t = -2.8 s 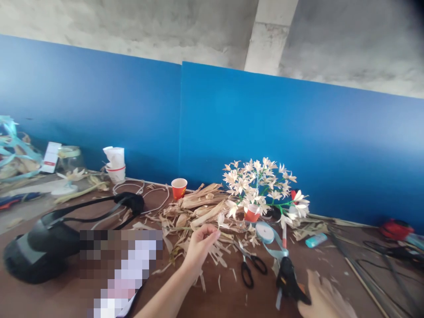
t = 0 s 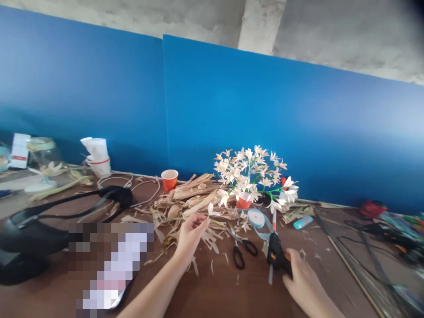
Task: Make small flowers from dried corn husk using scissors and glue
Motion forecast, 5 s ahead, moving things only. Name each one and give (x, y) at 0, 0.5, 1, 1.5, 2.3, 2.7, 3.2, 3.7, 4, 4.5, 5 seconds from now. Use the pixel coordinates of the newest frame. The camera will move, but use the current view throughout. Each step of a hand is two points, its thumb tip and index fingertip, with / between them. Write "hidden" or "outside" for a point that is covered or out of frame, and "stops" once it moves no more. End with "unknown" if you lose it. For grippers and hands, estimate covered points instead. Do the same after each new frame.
small corn husk flower: (211, 210) (210, 209) (209, 208) (213, 211) (213, 212) (212, 213) (212, 215) (212, 215) (213, 220) (215, 225) (216, 228)
left hand: (210, 219)/(207, 222) (209, 218)/(206, 222) (210, 217)/(206, 223) (212, 221)/(208, 226) (216, 222)/(212, 227) (216, 226)/(213, 225) (217, 223)/(211, 226) (215, 221)/(211, 225) (216, 225)/(214, 228) (217, 229)/(217, 231) (216, 229)/(217, 230)
right hand: (289, 273)/(282, 255) (234, 247)/(229, 249) (224, 232)/(221, 233) (221, 217)/(218, 219) (222, 216)/(218, 218) (222, 218)/(217, 219) (221, 219)/(216, 221) (223, 217)/(219, 211) (219, 219)/(217, 215) (221, 220)/(217, 213) (221, 222)/(221, 226)

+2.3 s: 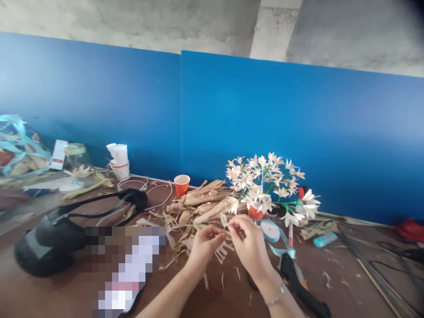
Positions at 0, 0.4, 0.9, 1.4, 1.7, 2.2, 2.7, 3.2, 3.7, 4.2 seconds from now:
small corn husk flower: (225, 221) (223, 222) (224, 225) (223, 224) (225, 230) (226, 235) (228, 239) (227, 238) (225, 230) (224, 230)
left hand: (228, 233)/(223, 237) (227, 236)/(223, 235) (228, 234)/(222, 235) (227, 231)/(222, 235) (227, 236)/(225, 239) (229, 240)/(229, 243) (228, 240)/(228, 241) (225, 238)/(226, 239) (219, 238)/(222, 240) (220, 238)/(223, 241)
right hand: (234, 226)/(229, 228) (233, 228)/(229, 229) (233, 229)/(227, 232) (235, 227)/(230, 221) (231, 230)/(229, 225) (233, 231)/(228, 223) (233, 233)/(233, 237) (235, 233)/(236, 234) (229, 237)/(230, 245) (227, 235)/(226, 240)

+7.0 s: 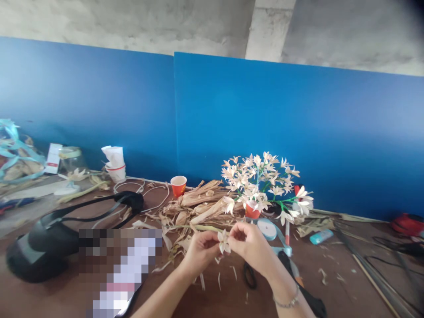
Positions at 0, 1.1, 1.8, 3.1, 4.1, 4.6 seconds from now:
small corn husk flower: (224, 242) (220, 237) (223, 229) (218, 230) (219, 227) (220, 226)
left hand: (230, 248)/(228, 247) (225, 242)/(223, 241) (225, 237)/(220, 234) (221, 234)/(219, 234) (221, 231)/(215, 233) (222, 231)/(219, 233)
right hand: (230, 240)/(232, 244) (227, 232)/(228, 241) (228, 227)/(227, 235) (226, 229)/(227, 236) (223, 231)/(221, 234) (223, 232)/(222, 236)

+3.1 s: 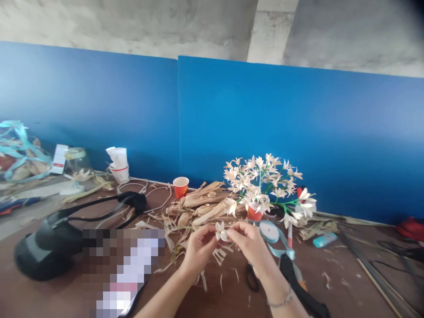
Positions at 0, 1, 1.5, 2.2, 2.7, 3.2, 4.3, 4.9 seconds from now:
small corn husk flower: (221, 231) (222, 228) (222, 228) (223, 227) (221, 226) (221, 226) (223, 232) (227, 240)
left hand: (223, 236)/(222, 236) (224, 233)/(218, 235) (224, 233)/(221, 234) (224, 233)/(226, 235) (224, 232)/(224, 234) (221, 231)/(222, 236) (219, 236)/(221, 237) (223, 239)/(224, 246)
right hand: (228, 231)/(230, 238) (225, 232)/(223, 236) (225, 233)/(225, 237) (225, 232)/(223, 237) (225, 232)/(220, 234) (233, 224)/(227, 225) (229, 230)/(230, 237) (231, 234)/(230, 238)

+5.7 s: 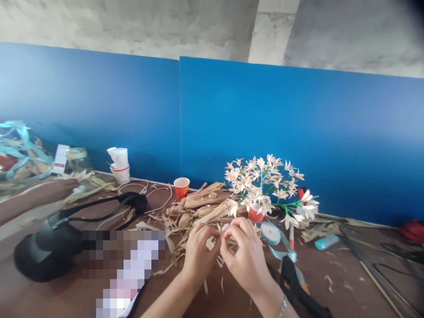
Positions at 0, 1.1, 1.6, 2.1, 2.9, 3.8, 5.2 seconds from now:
left hand: (218, 237)/(219, 240) (216, 233)/(216, 237) (225, 236)/(223, 241) (224, 238)/(223, 240) (216, 234)/(218, 237) (220, 231)/(221, 231) (216, 233)/(218, 234)
right hand: (229, 239)/(226, 242) (227, 239)/(221, 235) (236, 234)/(227, 235) (235, 236)/(226, 239) (226, 231)/(226, 235) (226, 231)/(223, 227) (225, 233)/(223, 237)

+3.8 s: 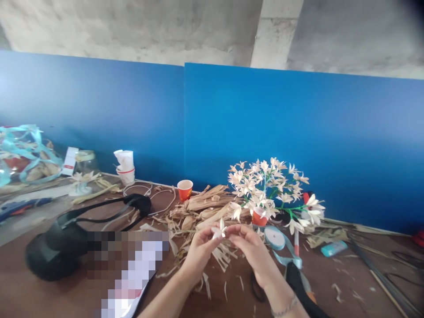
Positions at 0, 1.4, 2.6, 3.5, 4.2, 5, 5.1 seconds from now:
left hand: (223, 234)/(225, 235) (219, 236)/(221, 237) (219, 236)/(222, 240) (220, 237)/(221, 242) (216, 227)/(221, 232) (223, 232)/(222, 238) (223, 232)/(222, 237)
right hand: (229, 234)/(227, 230) (228, 237)/(226, 241) (230, 238)/(229, 243) (234, 241)/(230, 245) (235, 234)/(231, 237) stops

